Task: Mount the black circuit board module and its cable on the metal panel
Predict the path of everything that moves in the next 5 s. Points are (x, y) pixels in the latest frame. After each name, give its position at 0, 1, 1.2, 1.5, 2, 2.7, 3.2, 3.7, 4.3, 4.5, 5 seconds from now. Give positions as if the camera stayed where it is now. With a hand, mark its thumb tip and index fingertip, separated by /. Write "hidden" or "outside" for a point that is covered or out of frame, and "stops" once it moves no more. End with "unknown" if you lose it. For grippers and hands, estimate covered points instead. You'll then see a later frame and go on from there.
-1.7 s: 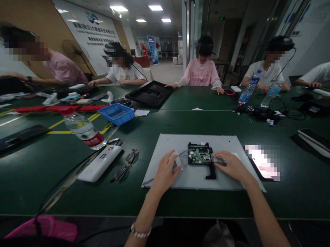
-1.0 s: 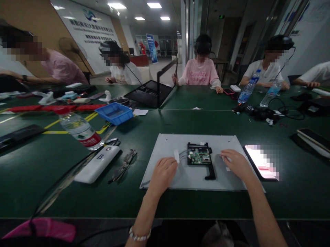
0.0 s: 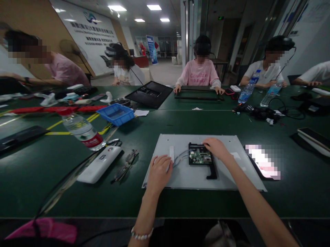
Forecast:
left hand: (171, 163)/(174, 162) (193, 157)/(192, 135) (195, 162)/(195, 136) (192, 165)/(192, 139) (192, 165)/(191, 141) stops
right hand: (205, 145)/(202, 145) (217, 141)/(212, 139) (216, 141)/(211, 138) (212, 142)/(208, 140) (210, 143)/(207, 141) (211, 142)/(208, 143) (211, 143)/(208, 142) (210, 142)/(207, 142) (201, 141)/(198, 142) (197, 143)/(195, 143) (198, 144)/(195, 145)

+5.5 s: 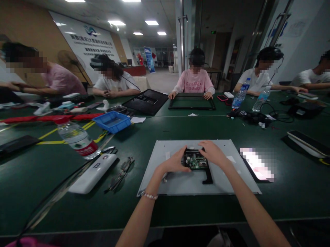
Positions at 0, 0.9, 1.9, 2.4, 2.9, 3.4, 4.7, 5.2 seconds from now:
long white tape strip: (168, 155) (168, 155) (168, 155) (168, 155) (169, 160) (176, 169) (171, 169) (169, 169)
left hand: (190, 172)/(187, 146) (190, 172)/(188, 146) (190, 172)/(188, 145) (169, 148)/(171, 141) (167, 152)/(170, 151) (171, 158)/(174, 158) unknown
right hand: (200, 150)/(197, 146) (218, 163)/(215, 162) (215, 167)/(209, 163) (217, 166)/(211, 162) (217, 167)/(211, 162) (203, 170)/(195, 163) (183, 186)/(175, 180) (184, 189)/(174, 186)

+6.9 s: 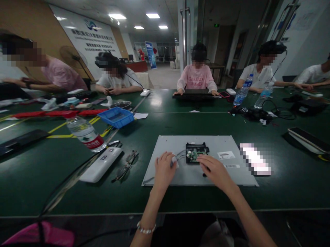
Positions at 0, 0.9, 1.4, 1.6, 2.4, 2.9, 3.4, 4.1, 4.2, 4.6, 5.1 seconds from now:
long white tape strip: (175, 161) (169, 152) stops
short white tape strip: hidden hidden hidden hidden hidden (219, 156) (223, 165) hidden hidden hidden hidden
left hand: (174, 163)/(176, 157) (168, 159)/(170, 160) (191, 146)/(192, 146) (193, 143)/(193, 145) (194, 142)/(194, 137) (194, 163)/(192, 140) (191, 165)/(190, 140) stops
right hand: (203, 166)/(196, 161) (222, 158)/(218, 155) (220, 157)/(216, 155) (220, 157)/(216, 155) (220, 157)/(216, 155) (220, 157)/(220, 152) (215, 152)/(214, 148) (195, 139)/(196, 141) (195, 141)/(194, 143) (194, 144)/(193, 146) (194, 145)/(192, 145)

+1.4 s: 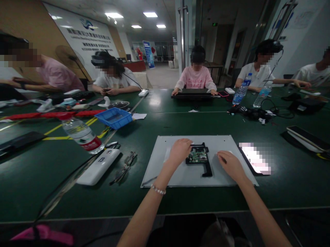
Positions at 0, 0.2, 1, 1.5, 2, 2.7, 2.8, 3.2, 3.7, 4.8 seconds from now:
short white tape strip: hidden hidden hidden (219, 156) (222, 165) hidden hidden hidden hidden (222, 162)
left hand: (190, 147)/(191, 146) (192, 144)/(192, 146) (193, 142)/(193, 138) (193, 164)/(191, 140) (190, 166)/(189, 140) stops
right hand: (220, 157)/(216, 155) (220, 158)/(215, 156) (219, 157)/(215, 155) (220, 157)/(220, 152) (215, 152)/(214, 148) (195, 140)/(196, 141) (194, 142)/(194, 143) (193, 145)/(192, 146) (193, 145)/(191, 146) (221, 160)/(219, 154)

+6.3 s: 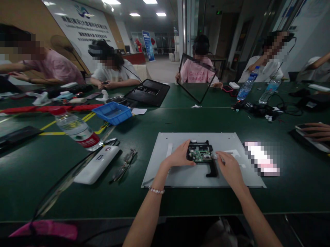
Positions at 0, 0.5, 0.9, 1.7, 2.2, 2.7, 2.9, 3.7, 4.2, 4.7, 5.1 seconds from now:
long white tape strip: (169, 150) (169, 150) (169, 150) (169, 155) (178, 160) (179, 160) (176, 155) (179, 162) (177, 158) (171, 154) (170, 153)
short white tape strip: (214, 156) (214, 157) (215, 156) (215, 157) (215, 157) (215, 157) (215, 157) (216, 157) (215, 156) (222, 154) hidden
left hand: (194, 166)/(192, 139) (194, 165)/(192, 139) (194, 157)/(191, 135) (168, 147)/(171, 146) (175, 149)/(177, 149) (177, 159)/(180, 155) (176, 164)/(179, 156) (183, 166)/(180, 155) (179, 171)/(181, 168) (168, 164)/(174, 162) (172, 163)/(173, 162)
right hand: (219, 158)/(215, 154) (218, 160)/(212, 155) (221, 158)/(215, 152) (218, 160)/(212, 156) (206, 162)/(198, 155) (179, 183)/(177, 171) (178, 190)/(175, 173) (220, 161)/(215, 154) (219, 160)/(214, 158) (227, 157)/(222, 153) (225, 154)/(219, 149)

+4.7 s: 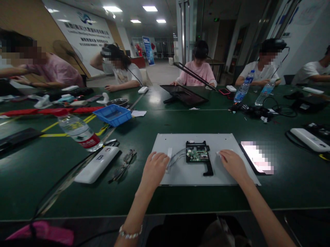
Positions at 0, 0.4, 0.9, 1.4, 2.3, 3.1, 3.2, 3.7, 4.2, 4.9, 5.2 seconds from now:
small white tape piece: (191, 142) (191, 142) (192, 141) (197, 139) (205, 136) (205, 136) (205, 136) (206, 137) (201, 138) (194, 140) (191, 140)
short white tape strip: (219, 154) hidden hidden hidden (224, 164) (224, 164) (224, 164) (224, 164) (224, 164) hidden hidden
left hand: (165, 163)/(172, 161) (169, 162)/(171, 161) (196, 161)/(189, 137) (195, 164)/(188, 139) stops
right hand: (223, 156)/(218, 153) (220, 154)/(215, 149) (194, 142)/(191, 140) (204, 135)/(202, 136) (221, 157)/(219, 153) (219, 161)/(217, 158) (219, 159)/(217, 155) (208, 140)/(207, 139) (208, 138)/(207, 139) (193, 143)/(191, 144) (197, 142)/(195, 140)

